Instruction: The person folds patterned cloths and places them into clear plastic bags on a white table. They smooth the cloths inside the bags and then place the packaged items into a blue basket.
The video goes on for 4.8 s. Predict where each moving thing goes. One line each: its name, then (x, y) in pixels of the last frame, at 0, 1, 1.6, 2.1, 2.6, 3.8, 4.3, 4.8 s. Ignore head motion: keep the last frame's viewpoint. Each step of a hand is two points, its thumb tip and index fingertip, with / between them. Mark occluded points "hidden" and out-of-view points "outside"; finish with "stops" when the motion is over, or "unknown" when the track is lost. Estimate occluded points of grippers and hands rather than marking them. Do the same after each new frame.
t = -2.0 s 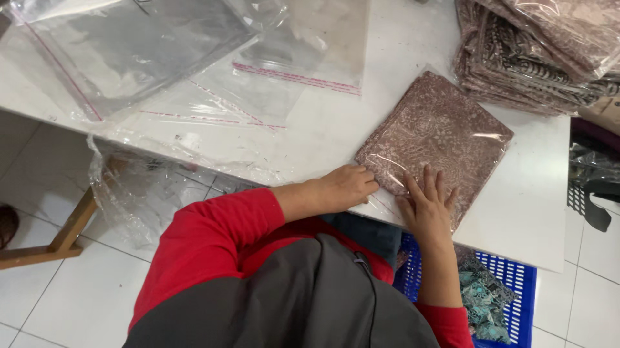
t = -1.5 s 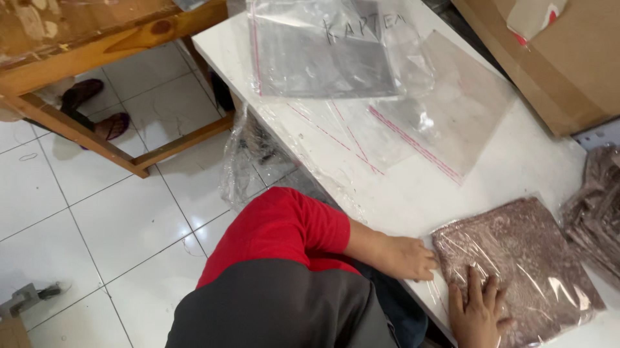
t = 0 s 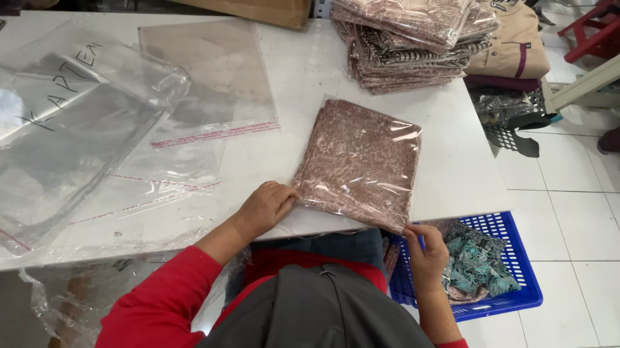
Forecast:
brown patterned cloth in clear bag: (358, 164) (375, 176) (364, 21) (393, 60) stops
brown floral folded cloth: hidden (436, 229) (436, 229) (436, 229) (436, 229) (436, 218) (444, 209) (488, 234)
left hand: (294, 202)/(294, 196) (365, 218)/(384, 198) (374, 10)/(375, 7) (424, 200)/(437, 173) (427, 235)/(444, 224) (388, 227)/(402, 212) (410, 234)/(422, 222) (431, 238)/(452, 224)
right hand: (407, 230)/(409, 226) (417, 226)/(425, 207) (441, 279)/(438, 276) (444, 285)/(443, 284) (417, 243)/(419, 241) (422, 239)/(421, 241) (436, 233)/(435, 232) (513, 236)/(511, 230)

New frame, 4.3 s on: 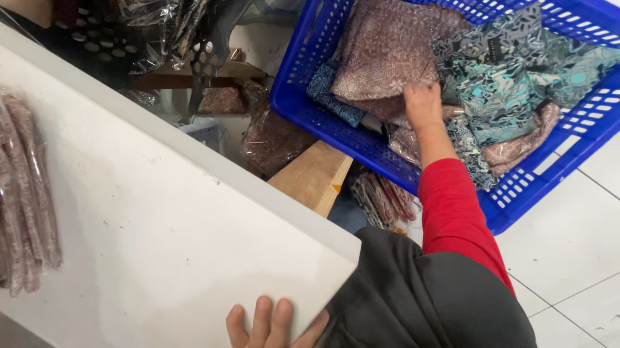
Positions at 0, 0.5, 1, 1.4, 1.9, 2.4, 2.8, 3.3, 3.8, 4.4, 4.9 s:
brown floral folded cloth: (389, 50) (449, 159) outside outside outside (198, 309) (194, 308) (185, 323) (180, 345) (184, 283) outside
left hand: (319, 314)/(314, 296) (336, 338)/(339, 308) outside outside outside (93, 325)/(85, 317) (92, 321)/(79, 311) (69, 338)/(59, 330) (50, 344)/(38, 337) (44, 297)/(23, 289) outside
right hand: (411, 95)/(407, 94) (504, 128)/(490, 119) unknown

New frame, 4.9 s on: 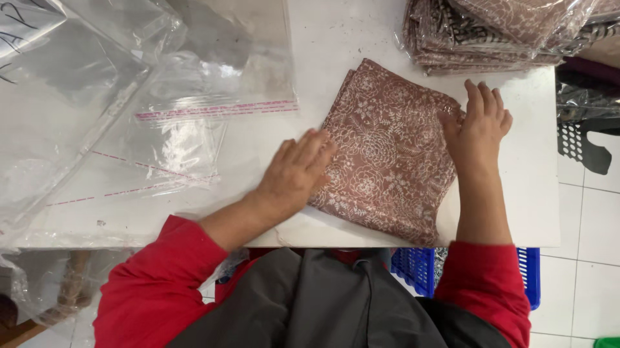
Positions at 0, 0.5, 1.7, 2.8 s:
brown floral folded cloth: (387, 150) (368, 161) stops
clear plastic bag with pink strip: (218, 50) (220, 42) (189, 49) (238, 63)
left hand: (328, 182)/(334, 148) (257, 105)/(255, 95) (108, 40)/(109, 37) (281, 156)/(267, 152)
right hand: (434, 120)/(461, 92) (355, 209)/(356, 179) (275, 92)/(276, 93) (417, 228)/(428, 236)

